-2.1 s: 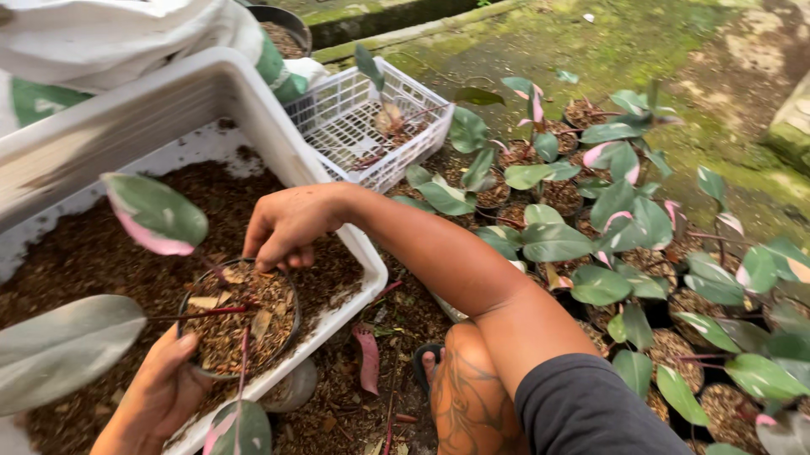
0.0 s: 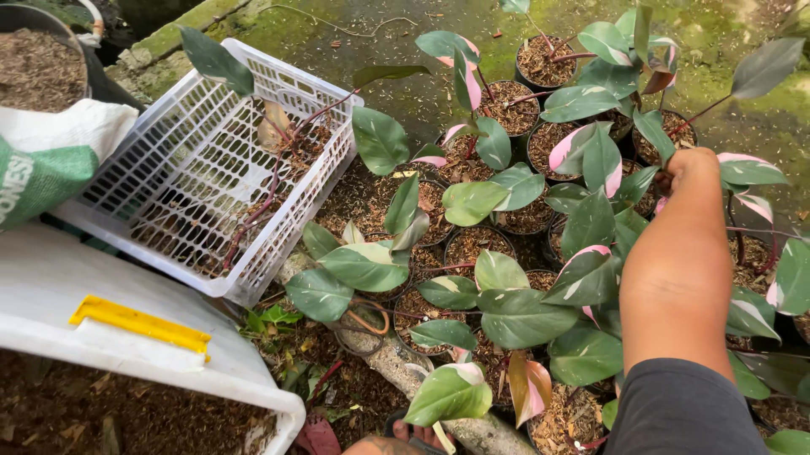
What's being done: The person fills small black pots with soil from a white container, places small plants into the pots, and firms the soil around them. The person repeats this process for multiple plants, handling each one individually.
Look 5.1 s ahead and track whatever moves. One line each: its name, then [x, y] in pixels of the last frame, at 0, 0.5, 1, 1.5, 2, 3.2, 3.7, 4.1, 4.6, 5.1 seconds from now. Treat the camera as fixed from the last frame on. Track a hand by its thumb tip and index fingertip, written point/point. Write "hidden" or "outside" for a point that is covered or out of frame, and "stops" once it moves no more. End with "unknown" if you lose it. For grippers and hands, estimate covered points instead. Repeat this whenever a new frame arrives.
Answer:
small black pot with pink-and-green plant: [664, 138] [611, 157] hidden hidden hidden hidden hidden hidden hidden hidden
empty small black plastic pot: hidden hidden outside outside outside outside [363, 382] outside outside outside
right hand: [659, 163]/[653, 166] outside/[718, 17] outside/[239, 430] outside outside outside [340, 391]/[357, 380] outside outside/[58, 422] outside

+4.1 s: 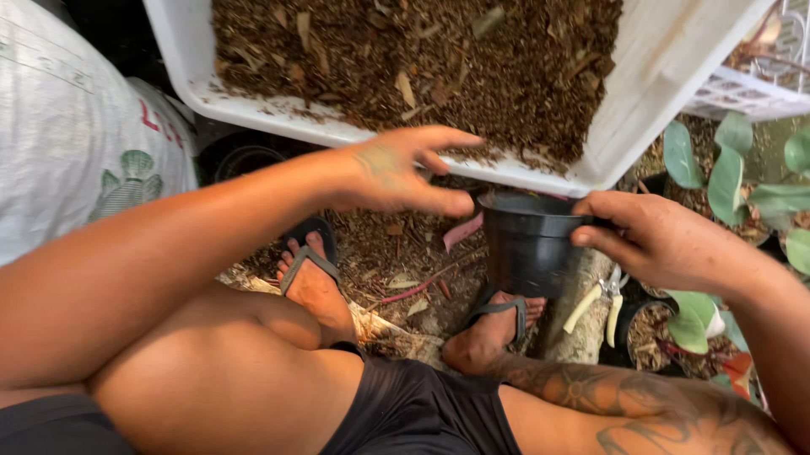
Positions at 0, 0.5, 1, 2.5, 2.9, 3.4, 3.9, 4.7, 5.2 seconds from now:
empty small black plastic pot: [529, 243] outside outside outside outside outside outside outside outside
left hand: [459, 202]/[469, 152] [303, 5]/outside outside outside outside outside outside outside outside
right hand: [572, 236]/[578, 223] [517, 52]/[582, 6] [341, 85]/[352, 27] outside [366, 45]/outside outside [262, 63]/[253, 31] outside [298, 18]/outside

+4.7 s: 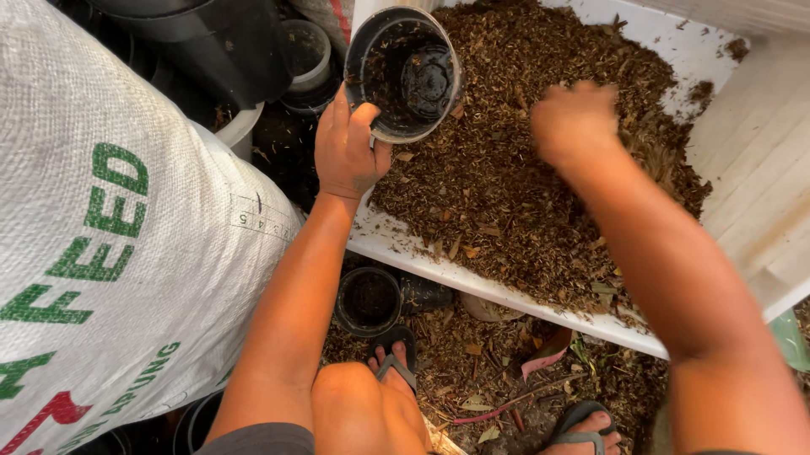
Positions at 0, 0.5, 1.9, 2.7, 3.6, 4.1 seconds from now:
left hand: [387, 120]/[373, 105] [389, 124]/[371, 105] [408, 117]/[391, 101] [403, 121]/[388, 105] [399, 117]/[381, 102] [391, 119]/[375, 102]
right hand: [551, 157]/[556, 139] [428, 180]/[432, 122] [571, 251]/[623, 214] [603, 262]/[665, 222] [586, 102]/[556, 98] [433, 191]/[458, 133]

